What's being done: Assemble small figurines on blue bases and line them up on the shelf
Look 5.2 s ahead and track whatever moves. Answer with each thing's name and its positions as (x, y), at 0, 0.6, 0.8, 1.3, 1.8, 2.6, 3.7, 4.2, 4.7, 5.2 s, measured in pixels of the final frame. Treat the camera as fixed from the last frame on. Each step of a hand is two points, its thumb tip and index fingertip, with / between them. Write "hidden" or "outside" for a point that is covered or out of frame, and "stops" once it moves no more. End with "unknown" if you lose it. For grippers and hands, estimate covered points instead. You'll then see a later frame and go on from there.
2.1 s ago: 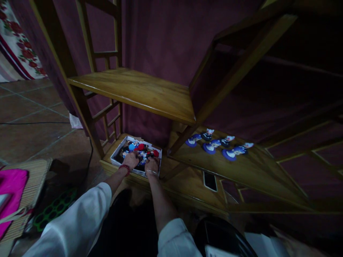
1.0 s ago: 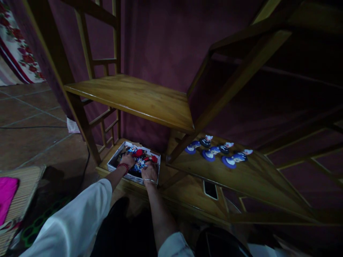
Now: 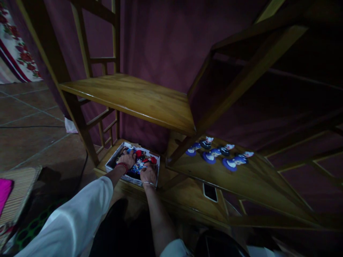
small white and blue figurine: hidden hidden hidden hidden hidden hidden (145, 169) (146, 169) (147, 178) (149, 192)
round blue figurine base: hidden hidden hidden hidden hidden hidden (131, 161) (134, 166) (137, 178) (137, 192)
left hand: (135, 154)/(133, 152) (126, 157)/(127, 153) (128, 156)/(128, 149) (130, 157)/(130, 152) (130, 154)/(130, 152) (127, 156)/(127, 150) (128, 163)/(133, 155) (132, 173)/(138, 162) (133, 186)/(139, 169) (138, 201)/(141, 181)
right hand: (146, 169)/(144, 166) (145, 169)/(144, 166) (145, 169)/(144, 166) (145, 169)/(144, 165) (145, 169)/(144, 165) (146, 169)/(144, 165) (144, 168)/(143, 165) (146, 172)/(145, 165) (146, 182)/(146, 172) (148, 199)/(150, 182)

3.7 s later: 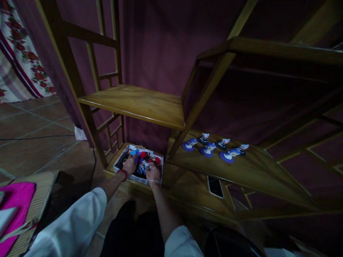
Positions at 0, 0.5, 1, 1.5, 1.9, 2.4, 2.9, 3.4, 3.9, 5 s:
small white and blue figurine: (150, 168) (150, 168) (152, 175) (154, 185) (157, 192) (153, 197) (155, 199) (156, 203) (156, 205) (157, 213)
round blue figurine base: (136, 161) (140, 165) (142, 175) (143, 185) (142, 194) (140, 207) (143, 211) (146, 214) (147, 215) (147, 219)
left hand: (134, 163)/(138, 156) (138, 171)/(143, 161) (140, 182)/(144, 167) (144, 193)/(146, 175) (145, 207)/(147, 184) (142, 218)/(141, 197) (145, 218)/(146, 201) (147, 219)/(148, 207) (148, 218)/(149, 210) (147, 224)/(150, 211)
right hand: (149, 167)/(148, 165) (150, 170)/(150, 164) (151, 177)/(151, 169) (153, 190)/(154, 176) (154, 200)/(155, 183) (148, 204)/(151, 187) (151, 208)/(153, 189) (152, 212)/(154, 192) (153, 215)/(153, 195) (155, 225)/(155, 203)

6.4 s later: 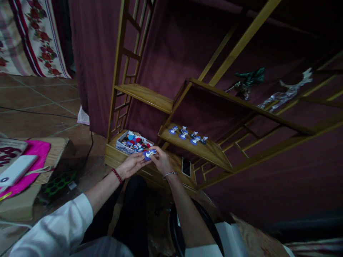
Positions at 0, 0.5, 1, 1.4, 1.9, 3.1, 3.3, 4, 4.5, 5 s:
small white and blue figurine: (152, 153) (153, 155) (155, 158) (156, 159) (158, 158) (157, 156) (157, 156) (157, 155) (159, 154) (165, 154)
round blue figurine base: (147, 156) (149, 159) (151, 161) (152, 161) (151, 159) (152, 157) (153, 158) (153, 158) (154, 158) (160, 157)
left hand: (146, 157)/(150, 153) (148, 161)/(151, 158) (151, 162)/(153, 160) (153, 165)/(154, 160) (155, 167)/(158, 160) (154, 163)/(157, 158) (154, 162)/(156, 159) (151, 156)/(155, 155) (153, 155)/(156, 154) (158, 154)/(161, 154)
right hand: (151, 157)/(149, 150) (153, 159)/(150, 154) (153, 161)/(151, 157) (154, 161)/(154, 157) (154, 160)/(157, 157) (155, 159)/(154, 155) (154, 159)/(153, 157) (155, 158)/(154, 153) (157, 157)/(156, 153) (163, 157)/(162, 153)

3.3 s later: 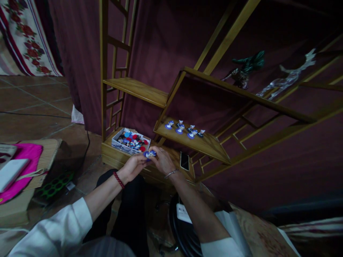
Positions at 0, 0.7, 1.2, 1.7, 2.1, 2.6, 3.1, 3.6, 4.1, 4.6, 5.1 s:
small white and blue figurine: (152, 153) (152, 151) (154, 151) (161, 150) (167, 147) (174, 149) (181, 151) (191, 150) (205, 147) (210, 143) (210, 141)
round blue figurine base: (147, 155) (148, 156) (149, 155) (156, 154) (163, 150) (170, 153) (177, 156) (187, 154) (202, 150) (205, 145) (206, 144)
left hand: (148, 160)/(150, 156) (146, 153)/(149, 151) (148, 152)/(151, 151) (153, 151)/(157, 151) (160, 149)/(163, 149) (168, 153)/(170, 151) (176, 155)/(178, 153) (186, 156)/(189, 153) (200, 157)/(206, 150) (207, 156)/(212, 151) (207, 156)/(206, 149)
right hand: (149, 156)/(147, 154) (150, 155)/(149, 150) (152, 154)/(151, 150) (158, 153)/(157, 150) (166, 149)/(165, 144) (173, 152)/(171, 145) (180, 155)/(177, 148) (190, 153)/(189, 147) (204, 150)/(205, 144) (208, 145)/(209, 141) (208, 142)/(210, 139)

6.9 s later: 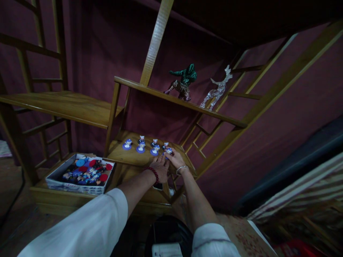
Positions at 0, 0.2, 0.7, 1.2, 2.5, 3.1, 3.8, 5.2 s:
right hand: (165, 153)/(165, 148) (165, 153)/(165, 148) (165, 153)/(165, 149) (165, 153)/(165, 149) (169, 155)/(168, 153) stops

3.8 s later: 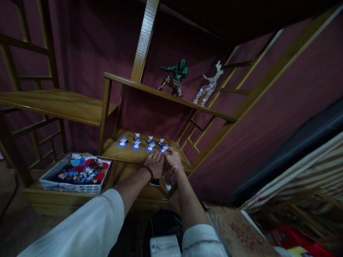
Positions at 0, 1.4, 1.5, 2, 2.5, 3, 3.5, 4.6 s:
right hand: (165, 151)/(165, 151) (164, 152)/(164, 150) (165, 152)/(164, 149) (173, 157)/(171, 153) (157, 171)/(157, 162) (119, 183)/(119, 170) (95, 190)/(99, 176) unknown

